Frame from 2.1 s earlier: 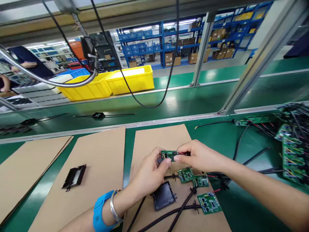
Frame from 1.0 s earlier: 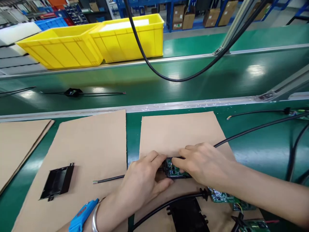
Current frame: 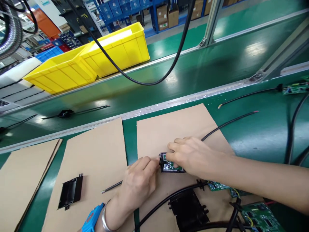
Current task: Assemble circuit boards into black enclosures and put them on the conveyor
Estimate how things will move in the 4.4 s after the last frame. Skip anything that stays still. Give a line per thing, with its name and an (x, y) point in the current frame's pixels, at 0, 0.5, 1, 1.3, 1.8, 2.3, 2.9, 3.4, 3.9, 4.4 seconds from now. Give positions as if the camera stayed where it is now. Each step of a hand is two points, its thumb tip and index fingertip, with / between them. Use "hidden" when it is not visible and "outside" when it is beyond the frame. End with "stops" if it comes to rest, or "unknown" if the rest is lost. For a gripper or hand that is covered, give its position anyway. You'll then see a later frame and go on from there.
green circuit board with cables: (171, 164) (172, 162) (169, 169) (172, 163) (169, 163) (167, 164) (173, 161) (172, 156) (158, 119) (117, 116)
black plastic enclosure: (171, 165) (170, 162) (167, 172) (172, 166) (170, 164) (169, 164) (173, 163) (172, 156) (158, 119) (117, 116)
left hand: (155, 165)/(161, 164) (155, 166)/(160, 161) (153, 170)/(160, 167) (173, 182)/(182, 171) (171, 175)/(179, 170) (171, 177)/(178, 173) (170, 178)/(176, 177) (166, 175)/(183, 161) (145, 123)/(152, 110) (189, 174)/(183, 153)
right hand: (176, 157)/(173, 161) (174, 157)/(173, 161) (164, 163)/(163, 158) (185, 173)/(177, 158) (188, 172)/(175, 148) (188, 156)/(193, 165) (193, 157)/(195, 161) (194, 160)/(190, 163) (194, 102)/(186, 102) (223, 174)/(230, 179)

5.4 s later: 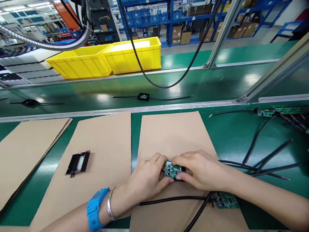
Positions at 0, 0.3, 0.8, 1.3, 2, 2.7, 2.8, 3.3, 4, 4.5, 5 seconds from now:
green circuit board with cables: (171, 169) (175, 174) (173, 172) (173, 173) (172, 176) (171, 174) (172, 174) (175, 176) (178, 170) stops
black plastic enclosure: (174, 178) (169, 177) (174, 173) (173, 174) (171, 176) (172, 176) (173, 176) (175, 178) (180, 172) stops
left hand: (169, 178)/(167, 164) (169, 184)/(168, 168) (168, 182)/(168, 168) (169, 181)/(170, 165) (170, 183)/(170, 165) (163, 174)/(169, 174) (164, 177)/(171, 173) (164, 173)/(167, 175) (174, 183)/(182, 178) (172, 180)/(178, 178) (169, 179)/(177, 179)
right hand: (179, 174)/(174, 169) (184, 176)/(183, 174) (183, 170)/(182, 173) (181, 169)/(181, 172) (177, 169)/(177, 171) (176, 171)/(171, 169) (176, 171)/(173, 169) (168, 170)/(170, 161) (184, 182)/(181, 168) (197, 173)/(190, 159) (197, 168)/(199, 174)

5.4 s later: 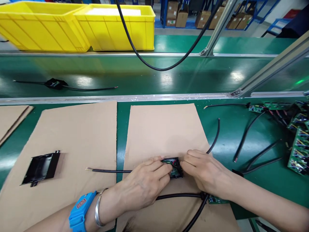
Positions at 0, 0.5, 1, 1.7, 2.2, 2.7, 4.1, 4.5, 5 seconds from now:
green circuit board with cables: (171, 168) (171, 165) (173, 164) (176, 175) (118, 72) stops
black plastic enclosure: (173, 168) (173, 166) (174, 165) (176, 175) (118, 72) stops
green circuit board with cables: hidden hidden hidden hidden (221, 182) (221, 182) (178, 159) (175, 162) (166, 158)
black plastic enclosure: (41, 168) (41, 168) (41, 168) (41, 168) (41, 168) (46, 166) (170, 171) (174, 171) (166, 162)
left hand: (161, 180)/(170, 177) (164, 182)/(173, 177) (168, 185)/(184, 171) (149, 173)/(157, 156) (140, 83)/(138, 78) (55, 171)/(63, 148) (164, 163)/(172, 150) (170, 181)/(172, 150) (168, 159)/(166, 164)
right hand: (191, 165)/(188, 177) (191, 165)/(189, 175) (188, 163)/(187, 169) (192, 167)/(189, 166) (196, 79)/(190, 68) (211, 168)/(204, 163) (173, 182)/(177, 155) (186, 167)/(183, 162) (186, 161)/(173, 150)

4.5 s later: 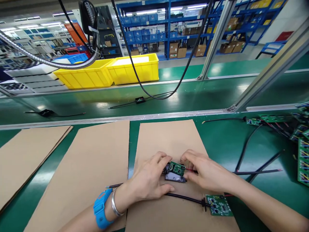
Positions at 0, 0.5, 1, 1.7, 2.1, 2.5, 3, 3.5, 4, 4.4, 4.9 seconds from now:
green circuit board with cables: (176, 169) (168, 164) (173, 173) (171, 172) (170, 171) (172, 171) (171, 170) (171, 170) (176, 172) (173, 173) (183, 170)
black plastic enclosure: (175, 177) (168, 168) (173, 175) (170, 173) (170, 172) (172, 173) (171, 173) (171, 175) (176, 174) (172, 175) (184, 173)
left hand: (173, 187)/(174, 159) (170, 165)/(168, 170) (169, 182)/(168, 164) (168, 182)/(169, 165) (168, 184)/(170, 164) (165, 171)/(162, 179) (159, 171)/(164, 169) (161, 172)/(164, 176) (168, 181)/(174, 169) (169, 179)/(174, 170) (176, 183)/(187, 175)
right hand: (186, 174)/(183, 169) (185, 168)/(174, 159) (181, 171)/(177, 171) (177, 169)/(177, 171) (176, 170)/(176, 173) (175, 170)/(176, 174) (174, 169)/(174, 171) (165, 169)/(168, 165) (180, 174)/(178, 170) (175, 170)/(174, 169) (186, 186)/(184, 166)

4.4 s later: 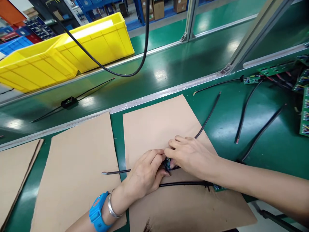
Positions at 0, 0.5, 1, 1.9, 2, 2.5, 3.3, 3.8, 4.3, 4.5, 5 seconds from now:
green circuit board with cables: (168, 164) (178, 158) (173, 158) (173, 156) (173, 156) (172, 157) (170, 157) (170, 158) (171, 157) stops
black plastic enclosure: (168, 166) (180, 161) (176, 159) (176, 158) (176, 158) (175, 159) stops
left hand: (165, 170)/(168, 160) (173, 174)/(183, 162) (167, 171)/(179, 162) (166, 172)/(179, 162) (167, 172)/(179, 162) (169, 172)/(176, 169) (170, 172)/(178, 164) (169, 172)/(179, 163) (168, 174)/(179, 162) (167, 173)/(179, 160) (167, 174)/(181, 159)
right hand: (170, 159)/(169, 158) (184, 173)/(179, 152) (192, 150)/(185, 145) (191, 156)/(191, 160) (191, 157)/(191, 160) (192, 156)/(191, 163) (188, 158)/(190, 163) (186, 156)/(189, 159) (188, 154)/(190, 162) (189, 156)/(190, 162) (188, 153)/(192, 164)

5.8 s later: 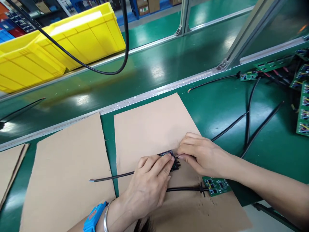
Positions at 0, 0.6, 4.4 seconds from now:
green circuit board with cables: (171, 159) (162, 160) hidden
black plastic enclosure: (173, 162) (163, 161) hidden
left hand: (167, 176)/(175, 159) (159, 172)/(156, 144) outside

